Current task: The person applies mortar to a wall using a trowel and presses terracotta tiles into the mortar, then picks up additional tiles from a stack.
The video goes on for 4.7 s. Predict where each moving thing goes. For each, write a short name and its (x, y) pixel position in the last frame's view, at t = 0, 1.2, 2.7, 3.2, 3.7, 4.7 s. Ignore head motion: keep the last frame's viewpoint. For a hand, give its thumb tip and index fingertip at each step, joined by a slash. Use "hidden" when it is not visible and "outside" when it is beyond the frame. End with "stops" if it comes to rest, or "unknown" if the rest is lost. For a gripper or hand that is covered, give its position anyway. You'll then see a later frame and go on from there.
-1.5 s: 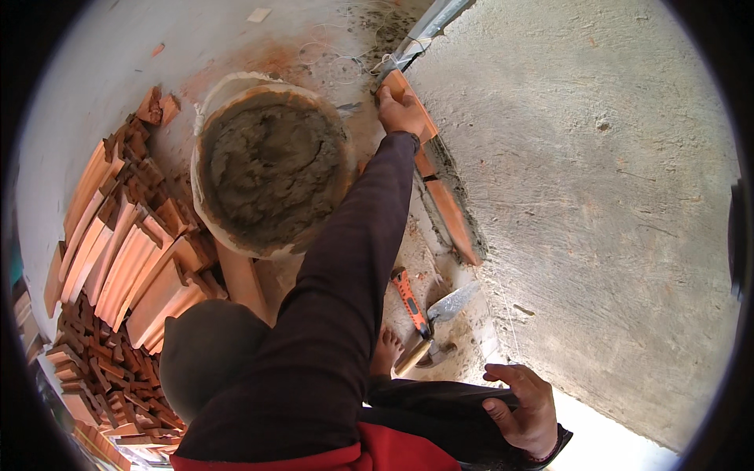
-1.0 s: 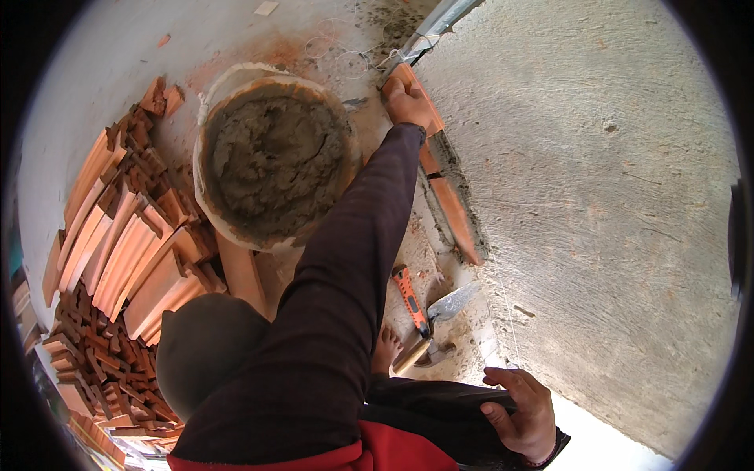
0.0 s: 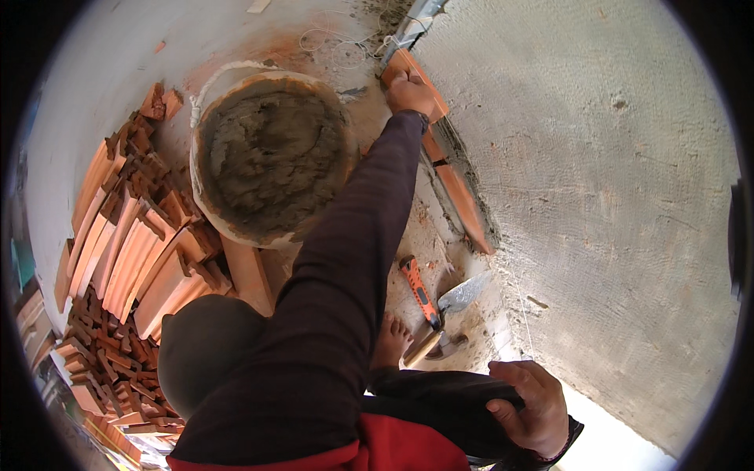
left hand: (414, 71)/(405, 74) (403, 66)/(386, 60) (410, 75)/(387, 56) (408, 72)/(384, 58) (417, 73)/(393, 60) (404, 64)/(388, 56)
right hand: (484, 406)/(498, 370) (478, 414)/(491, 371) (478, 418)/(489, 374) (476, 420)/(490, 376) (479, 419)/(494, 379) (466, 269)/(463, 245)

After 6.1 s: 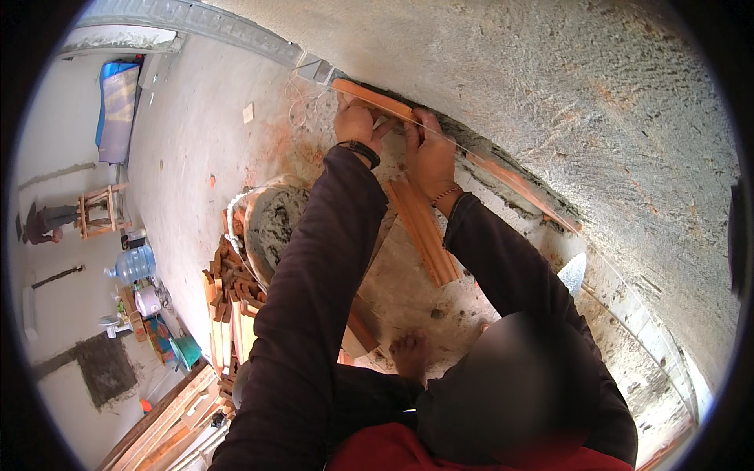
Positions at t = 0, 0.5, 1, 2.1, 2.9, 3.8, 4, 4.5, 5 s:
terracotta tile: (375, 100) (378, 100) (379, 99) (378, 101) (385, 100) (477, 201) (462, 242) (460, 233) (472, 231)
left hand: (359, 100)/(370, 89) (358, 95)/(367, 87) (362, 95)/(367, 83) (362, 95)/(354, 82) (362, 94)/(373, 89) (414, 181)/(412, 177) (378, 356)/(366, 295) (310, 427)/(273, 395) (323, 401)/(303, 357)
right hand: (408, 126)/(412, 113) (410, 126)/(416, 111) (421, 178)/(431, 167) (422, 178)/(429, 167) (409, 127)/(415, 113) (518, 228)/(516, 216) (511, 237)/(502, 238) (490, 220)/(490, 218) (512, 221)/(511, 207)

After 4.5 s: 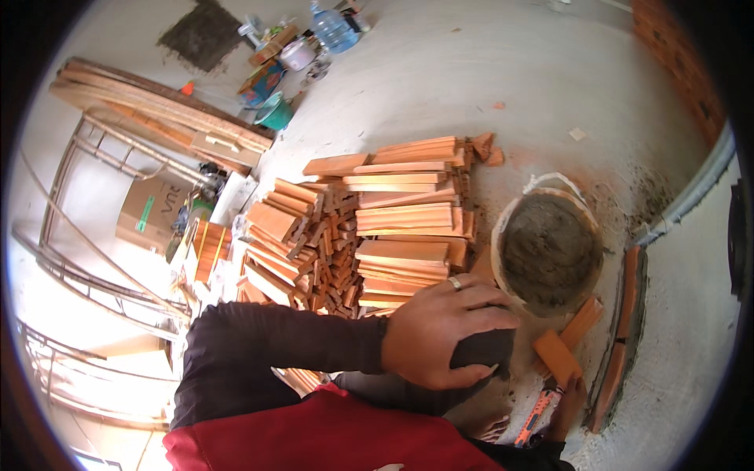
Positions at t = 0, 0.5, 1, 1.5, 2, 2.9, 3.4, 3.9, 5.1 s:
red and black angle grinder: hidden hidden hidden hidden hidden hidden (252, 87) (252, 87) (257, 117)
left hand: (481, 368)/(512, 322) (534, 369)/(553, 331) (467, 441)/(491, 405) outside (399, 389)/(430, 387) (350, 90)/(356, 112) (294, 67)/(301, 77) (301, 71)/(310, 80) (284, 40)/(289, 55)
right hand: (576, 375)/(571, 373) (577, 389)/(580, 384) outside unknown

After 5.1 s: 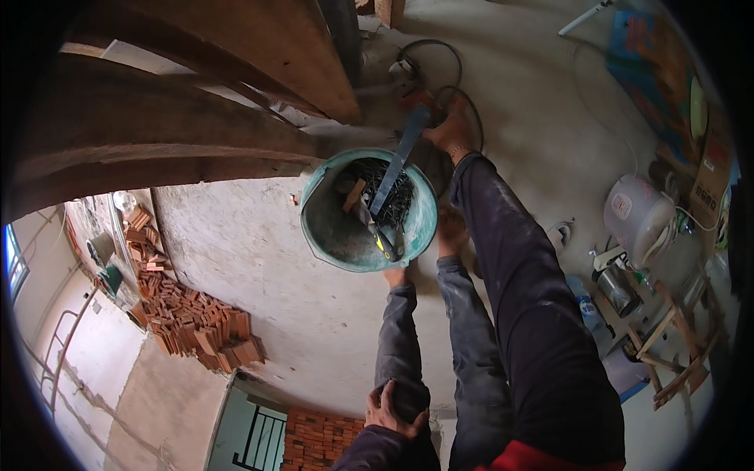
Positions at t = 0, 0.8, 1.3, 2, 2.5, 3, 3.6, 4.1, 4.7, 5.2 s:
red and black angle grinder: (418, 97) outside hidden hidden hidden hidden hidden hidden hidden hidden
left hand: (426, 416)/(387, 384) (498, 443)/(464, 395) outside outside outside/(100, 451) unknown
right hand: (422, 131)/(454, 99) (574, 391)/(592, 352) unknown

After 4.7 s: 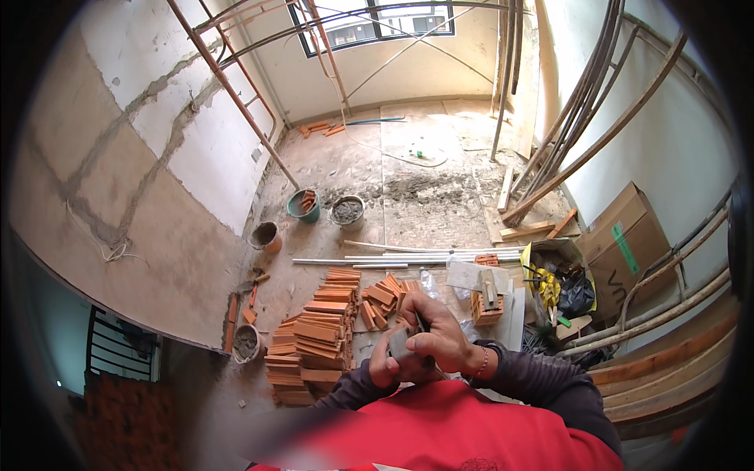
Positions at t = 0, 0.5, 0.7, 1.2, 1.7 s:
red and black angle grinder: (412, 351) (402, 349) (394, 349) (410, 342) (400, 346)
left hand: (403, 360)/(420, 340) (385, 350)/(408, 321) (349, 345)/(384, 314) (348, 336)/(406, 305) (340, 335)/(406, 312)
right hand: (409, 344)/(413, 325) (403, 370)/(400, 329) (399, 341)/(402, 325) (419, 332)/(415, 311) (405, 326)/(403, 311)

